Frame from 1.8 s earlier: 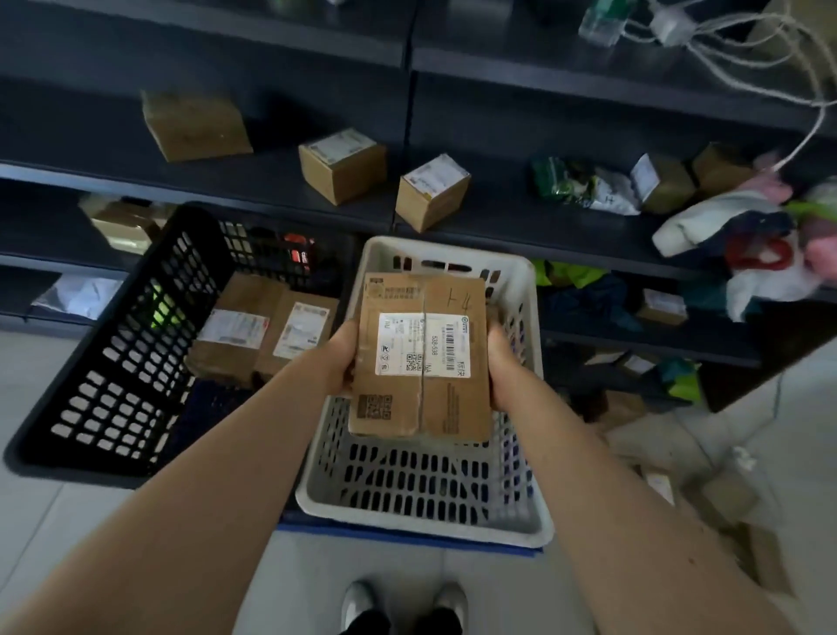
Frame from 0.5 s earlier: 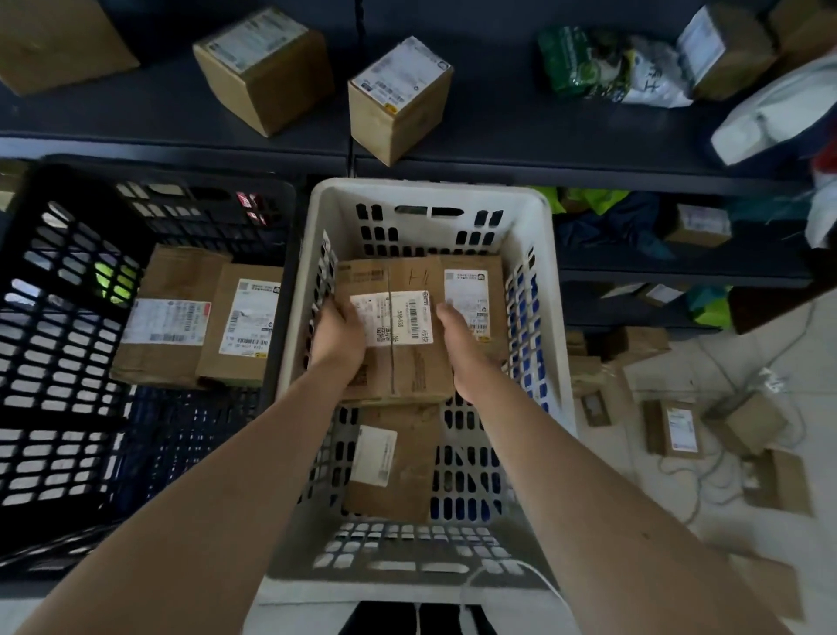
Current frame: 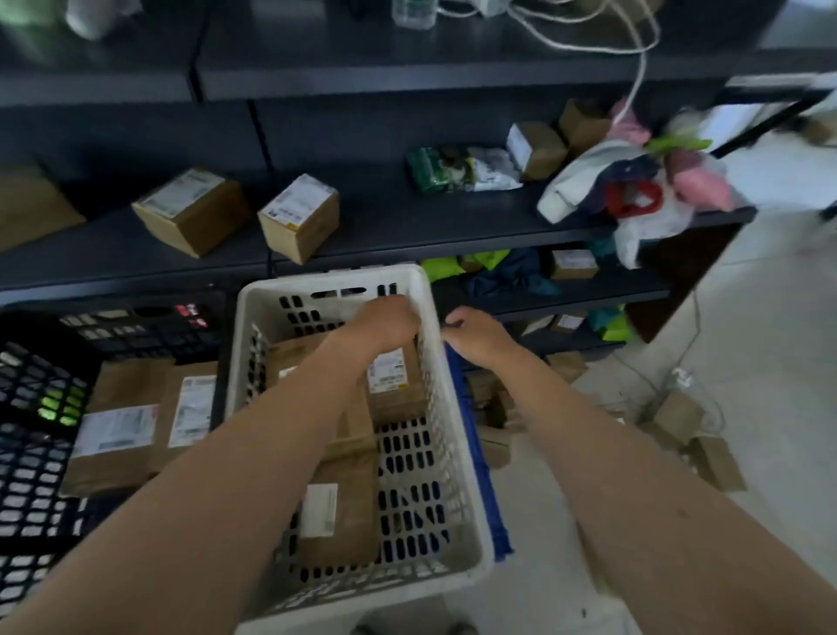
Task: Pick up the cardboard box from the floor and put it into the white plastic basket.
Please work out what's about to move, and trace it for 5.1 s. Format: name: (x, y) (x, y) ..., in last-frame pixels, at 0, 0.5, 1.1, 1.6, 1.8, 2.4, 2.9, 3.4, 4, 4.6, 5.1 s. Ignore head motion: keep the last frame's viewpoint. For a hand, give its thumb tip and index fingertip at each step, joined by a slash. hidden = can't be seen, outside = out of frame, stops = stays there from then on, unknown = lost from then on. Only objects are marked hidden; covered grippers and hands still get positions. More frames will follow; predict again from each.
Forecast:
cardboard box marked 1-6: hidden (618, 554) (618, 554) (618, 549) (628, 531) (709, 458) (687, 459) (680, 462) (680, 471) (648, 522) (643, 532)
left hand: (408, 316)/(402, 332) (655, 410)/(643, 418) (644, 534)/(631, 531) (600, 558)/(599, 538) (618, 542)/(610, 511) (682, 446)/(682, 439) (675, 454)/(652, 438) (673, 447)/(656, 455) (657, 446)/(650, 445) (632, 518)/(630, 503) (660, 526)/(656, 514)
right hand: (439, 328)/(442, 321) (720, 450)/(723, 453) (689, 562)/(686, 557) (642, 550)/(643, 547) (654, 537)/(651, 534) (747, 482)/(748, 470) (700, 475)/(710, 477) (703, 483)/(684, 475) (700, 480)/(691, 477) (657, 535)/(666, 535) (692, 568)/(701, 563)

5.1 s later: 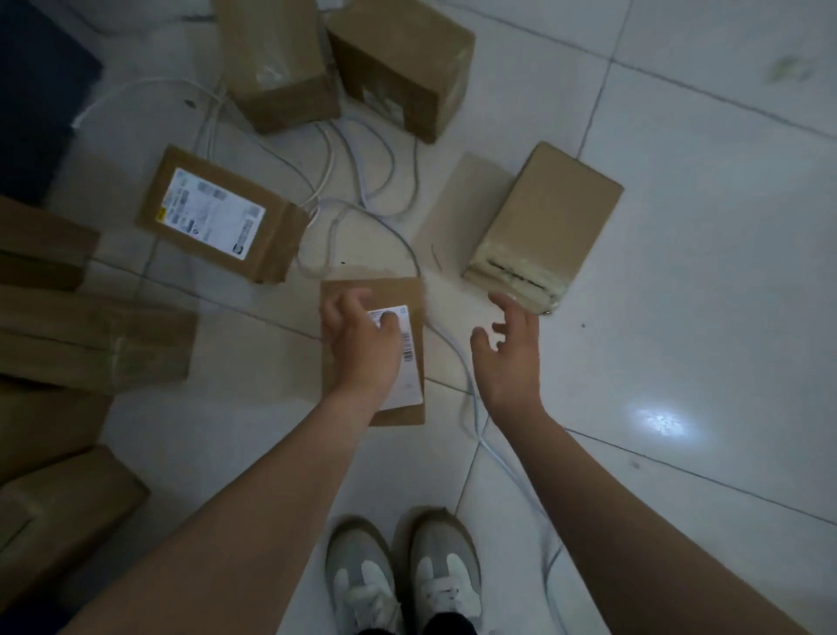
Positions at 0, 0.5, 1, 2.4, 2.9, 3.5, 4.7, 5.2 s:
cardboard box with blue corner mark: (545, 228) (554, 222) (555, 182) (377, 345) outside hidden hidden hidden
left hand: (383, 316)/(367, 296) (498, 236)/(487, 227) (524, 161)/(497, 178) (310, 313)/(348, 328) unknown
right hand: (480, 328)/(489, 293) (554, 273)/(590, 250) (599, 207)/(610, 216) (427, 305)/(387, 324) unknown

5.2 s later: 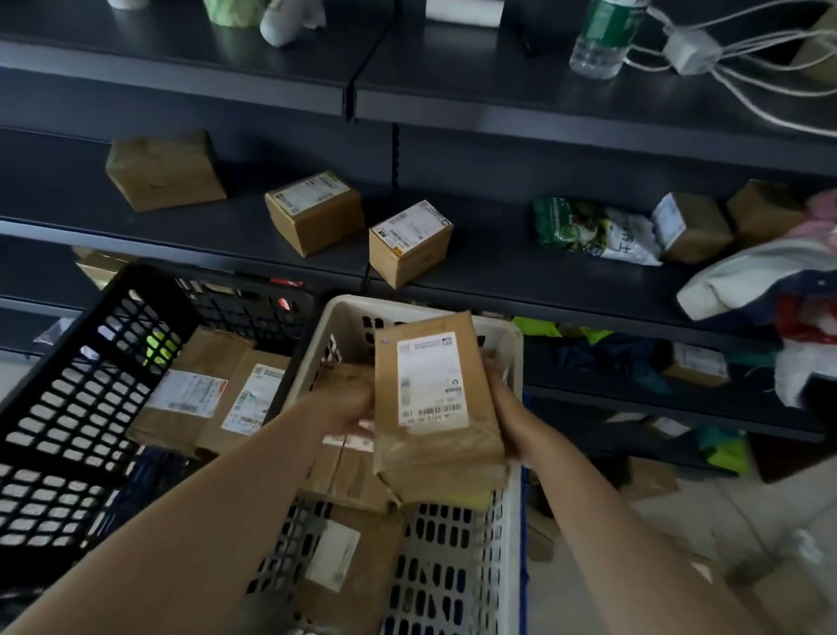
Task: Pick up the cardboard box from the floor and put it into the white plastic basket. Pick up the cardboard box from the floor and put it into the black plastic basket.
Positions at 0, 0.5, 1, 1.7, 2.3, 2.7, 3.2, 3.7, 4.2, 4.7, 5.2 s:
cardboard box with blue corner mark: (437, 408) (403, 471) (309, 566) (312, 578) outside hidden hidden hidden hidden hidden hidden
cardboard box with yellowish tape: hidden hidden hidden hidden (571, 499) (571, 499) (571, 499) (571, 499) (573, 500) (590, 487) (592, 481)
left hand: (393, 394)/(406, 403) (371, 351)/(381, 385) (288, 460)/(289, 484) (342, 485)/(340, 427) (602, 536)/(587, 536) outside/(783, 624) (744, 527)/(732, 539) (605, 507)/(602, 516) (563, 505)/(556, 500) (570, 465)/(581, 474) (579, 491)/(573, 470)
right hand: (473, 347)/(454, 376) (461, 374)/(436, 399) (338, 483)/(357, 455) (360, 509)/(393, 487) (708, 619)/(696, 614) outside outside/(835, 599) (652, 528)/(645, 526) (599, 509)/(600, 494) (650, 471)/(630, 488) (622, 488)/(624, 480)

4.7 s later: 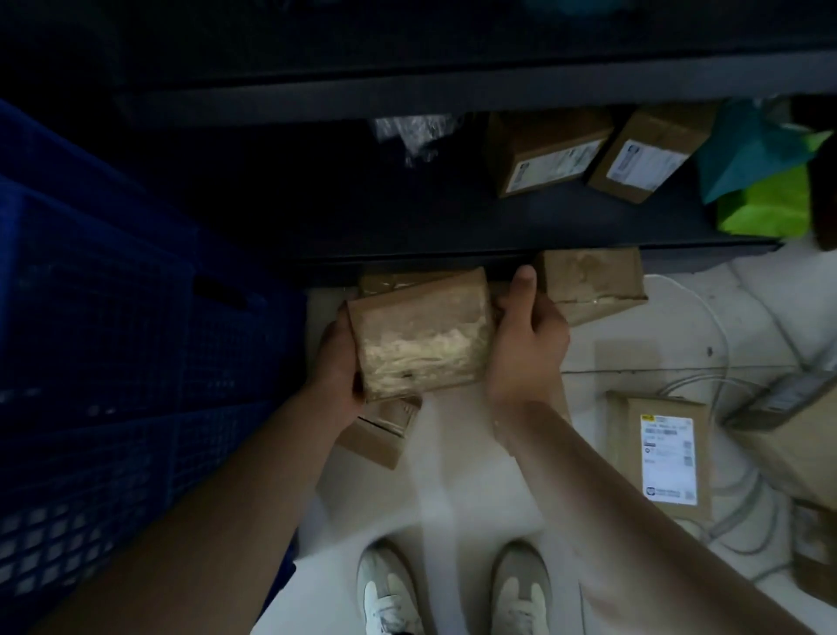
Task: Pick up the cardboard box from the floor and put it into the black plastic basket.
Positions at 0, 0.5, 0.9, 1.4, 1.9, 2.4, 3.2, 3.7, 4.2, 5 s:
cardboard box with yellowish tape: (421, 335) (396, 332) (371, 381) (365, 394) (379, 388) (437, 397) (506, 424) (486, 513) stops
cardboard box with A132 label: (379, 432) (379, 432) (379, 432) (379, 432) (379, 432) (379, 432) (379, 432) (379, 432) (336, 398) (432, 370)
left hand: (360, 295)/(398, 311) (330, 364)/(344, 310) (315, 392)/(322, 347) (325, 342)/(356, 352) (352, 340)/(367, 352) (441, 384)/(401, 351) (488, 439)/(457, 402) (354, 430)/(338, 427) (327, 397)/(322, 407) (386, 398)/(392, 373)
right hand: (529, 270)/(493, 324) (455, 333)/(468, 309) (477, 366)/(452, 341) (450, 344)/(437, 310) (467, 365)/(456, 342) (491, 387)/(491, 370) (524, 407)/(520, 395) (434, 419)/(441, 378) (374, 420)/(353, 414) (484, 354)/(476, 361)

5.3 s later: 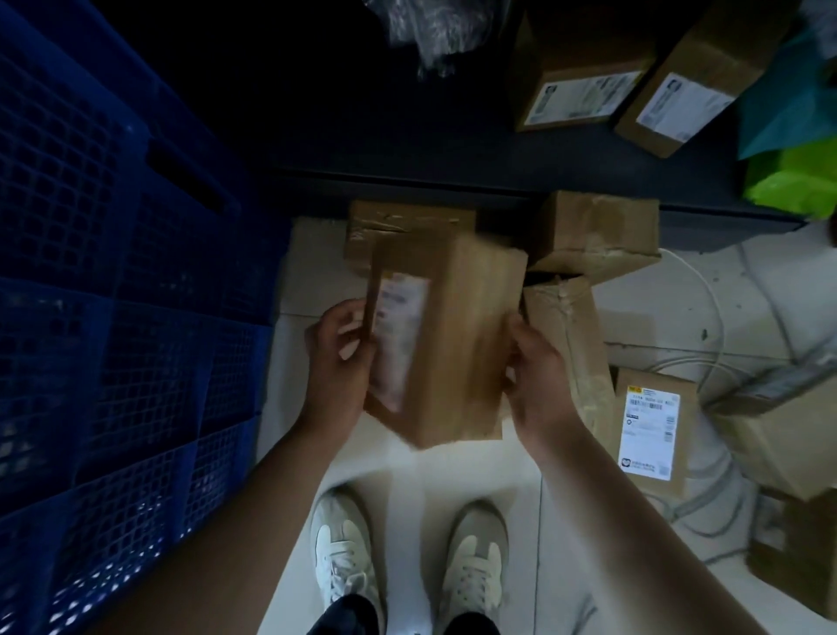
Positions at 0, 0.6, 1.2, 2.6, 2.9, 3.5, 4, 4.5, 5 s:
cardboard box with A132 label: (442, 335) (443, 334) (440, 356) (299, 168) hidden hidden hidden hidden hidden
left hand: (374, 340)/(376, 306) (380, 318)/(381, 302) (387, 326)/(404, 329) (34, 69)/(259, 142) unknown
right hand: (504, 322)/(487, 325) (498, 311)/(503, 307) (490, 319)/(476, 313) (492, 56)/(434, 184) unknown

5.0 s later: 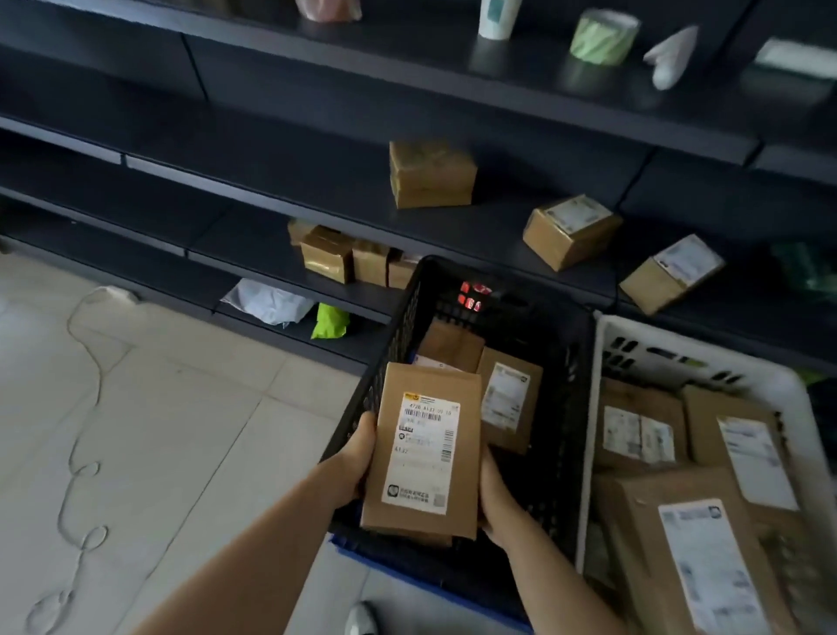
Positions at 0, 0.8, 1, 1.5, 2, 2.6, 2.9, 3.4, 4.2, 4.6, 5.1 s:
cardboard box with A132 label: (424, 449) (494, 483) (494, 494) (500, 519) hidden hidden hidden hidden hidden hidden hidden
narrow cardboard box with blue-edged sticker: (814, 539) (814, 539) (814, 539) (814, 539) (814, 539) (814, 539) (814, 539) (814, 539) (818, 546) outside outside
left hand: (371, 415)/(405, 452) (468, 428)/(483, 471) (474, 437)/(473, 482) (507, 432)/(511, 429) outside outside outside outside (802, 510)/(785, 519) outside outside
right hand: (480, 429)/(440, 449) (531, 452)/(533, 460) (530, 471)/(538, 466) (536, 458)/(541, 439) outside outside outside outside outside outside outside

